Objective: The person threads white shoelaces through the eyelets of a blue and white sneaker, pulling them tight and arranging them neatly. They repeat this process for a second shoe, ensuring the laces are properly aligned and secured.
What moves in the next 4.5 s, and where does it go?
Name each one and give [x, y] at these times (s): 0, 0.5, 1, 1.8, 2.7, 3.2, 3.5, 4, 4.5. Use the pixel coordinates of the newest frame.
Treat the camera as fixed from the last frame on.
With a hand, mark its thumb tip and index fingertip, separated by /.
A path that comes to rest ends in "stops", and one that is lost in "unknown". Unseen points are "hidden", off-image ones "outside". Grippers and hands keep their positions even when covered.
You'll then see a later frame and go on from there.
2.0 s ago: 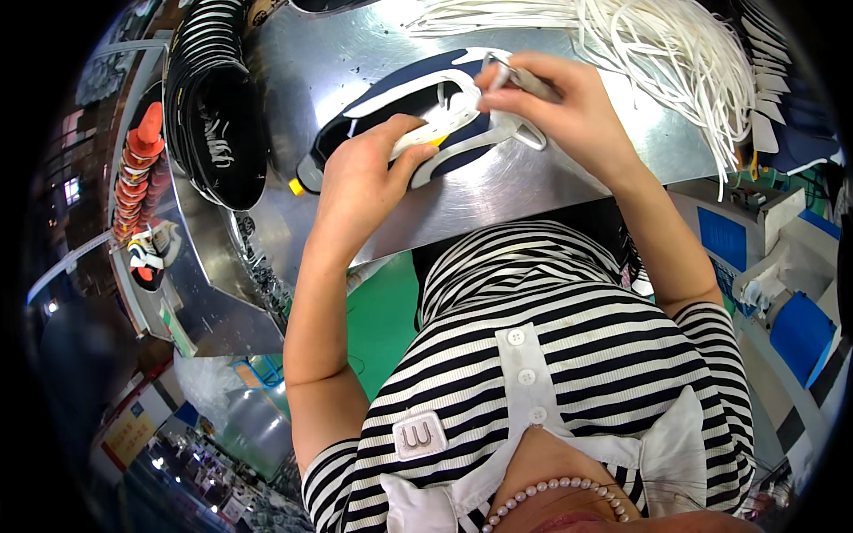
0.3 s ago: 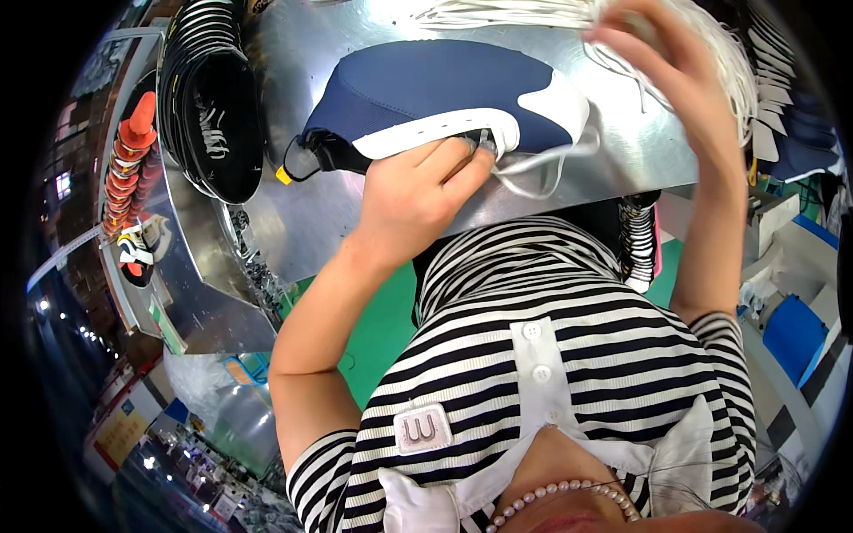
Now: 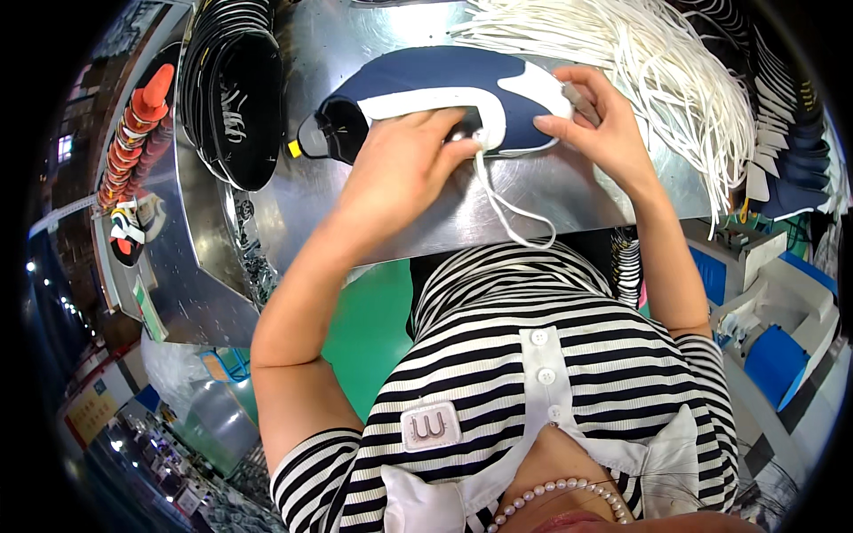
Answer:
blue and white sneaker upper: [433, 104] [449, 118] [486, 111] [484, 117] [468, 124] [464, 130] [470, 126] [468, 146] [465, 140]
white shoelace: [504, 207] [517, 192] [417, 114] [558, 145] [524, 152] [508, 159] [536, 153] [540, 139] [516, 135]
metal lacing hook tool: [578, 101] [586, 108] [629, 108] [572, 109] [565, 143] [555, 110] [548, 91] [519, 89] [550, 96]
left hand: [468, 139]/[469, 135] [478, 138]/[475, 138] [264, 130]/[265, 128] [520, 116]/[512, 97] [499, 127]/[486, 123] [497, 136]/[499, 139] [493, 130]/[492, 130] [372, 172]/[383, 146] [484, 177]/[476, 168]
right hand: [541, 121]/[551, 79] [545, 115]/[558, 93] [599, 106]/[599, 93] [536, 119]/[532, 106] [531, 134]/[536, 126] [508, 132]/[518, 117] [537, 100]/[528, 90] [516, 89]/[522, 80] [541, 104]/[537, 83]

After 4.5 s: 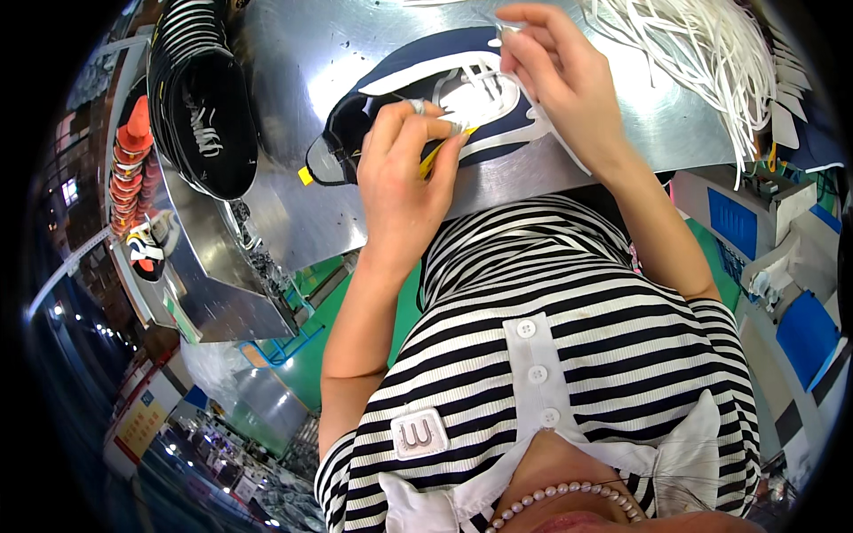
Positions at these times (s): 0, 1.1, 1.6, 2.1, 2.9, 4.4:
blue and white sneaker upper: [426, 104] [450, 107] [441, 119] [441, 136] [407, 118] [421, 109]
white shoelace: [482, 88] [481, 87] [484, 144] [498, 148] [433, 118] [477, 122]
metal lacing hook tool: [514, 36] [487, 129] [473, 119] [486, 87] [455, 83] [489, 75]
left hand: [457, 140]/[444, 132] [472, 137]/[459, 125] [478, 162]/[460, 151] [462, 152]/[401, 98] [402, 87]/[405, 70] [452, 116]/[430, 79]
right hand: [504, 47]/[498, 25] [485, 132]/[500, 106] [483, 126]/[465, 112] [470, 100]/[453, 83] [456, 102]/[417, 79] [479, 97]/[478, 67]

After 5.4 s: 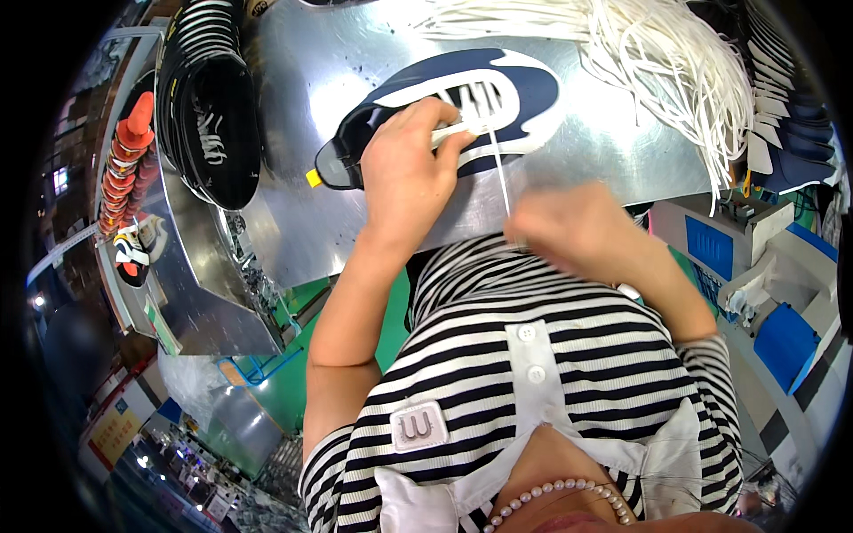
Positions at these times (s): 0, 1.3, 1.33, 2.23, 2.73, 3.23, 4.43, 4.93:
blue and white sneaker upper: [440, 117] [429, 112] [430, 111] [436, 121] [431, 135] [451, 136] [435, 142] [439, 133]
white shoelace: [488, 120] [480, 99] [482, 96] [480, 108] [488, 169] [494, 142] [475, 150] [480, 138]
metal lacing hook tool: hidden [521, 86] [522, 87] [489, 115] [471, 130] hidden [469, 121] [514, 108]
left hand: [466, 133]/[450, 119] [479, 133]/[453, 117] [480, 132]/[453, 117] [480, 153]/[471, 145] [464, 167]/[463, 160] [474, 171]/[464, 154] [458, 135]/[441, 111] [447, 123]/[414, 88]
right hand: [529, 227]/[520, 211] [490, 85]/[496, 72] [493, 87]/[500, 73] [493, 143]/[507, 131] [492, 145]/[485, 129] outside [473, 126]/[481, 108] [494, 111]/[497, 97]

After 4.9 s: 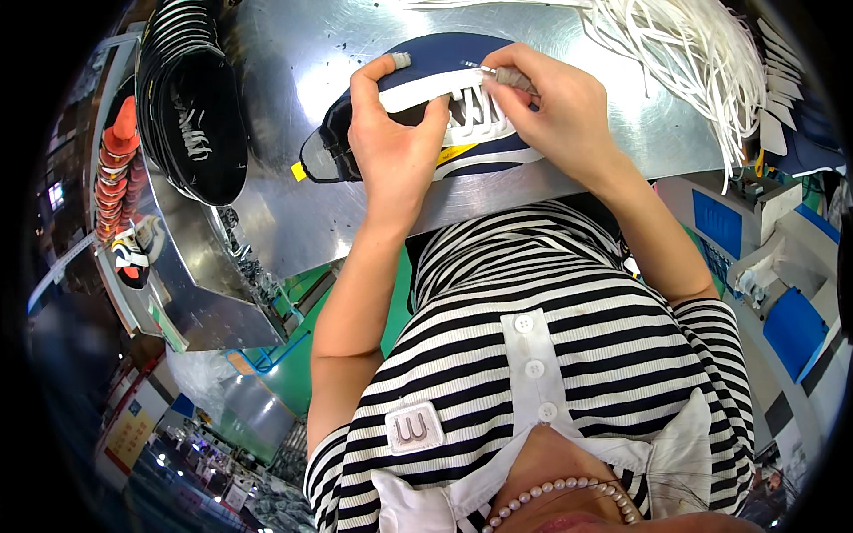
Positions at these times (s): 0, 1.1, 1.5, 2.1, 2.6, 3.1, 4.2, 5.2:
blue and white sneaker upper: [433, 109] [443, 114] [449, 96] [447, 88] [444, 88] [437, 88] [436, 120] [227, 143]
white shoelace: [477, 112] [467, 117] [481, 94] [477, 74] [473, 72] [464, 69] [487, 107] [231, 147]
metal lacing hook tool: [513, 79] [505, 106] [520, 156] [519, 103] [517, 150] [480, 116] [534, 66] outside
left hand: [441, 97]/[403, 62] [450, 92]/[431, 62] [448, 101]/[408, 60] [457, 131]/[435, 111] [464, 119]/[434, 101] [455, 124]/[452, 105] [402, 206]/[382, 184] [343, 25]/[292, 22]
right hand: [491, 83]/[494, 67] [476, 115]/[462, 107] [481, 157]/[467, 135] [471, 113]/[475, 114] [499, 134]/[513, 124] [477, 117]/[496, 113] [507, 67]/[513, 50] outside

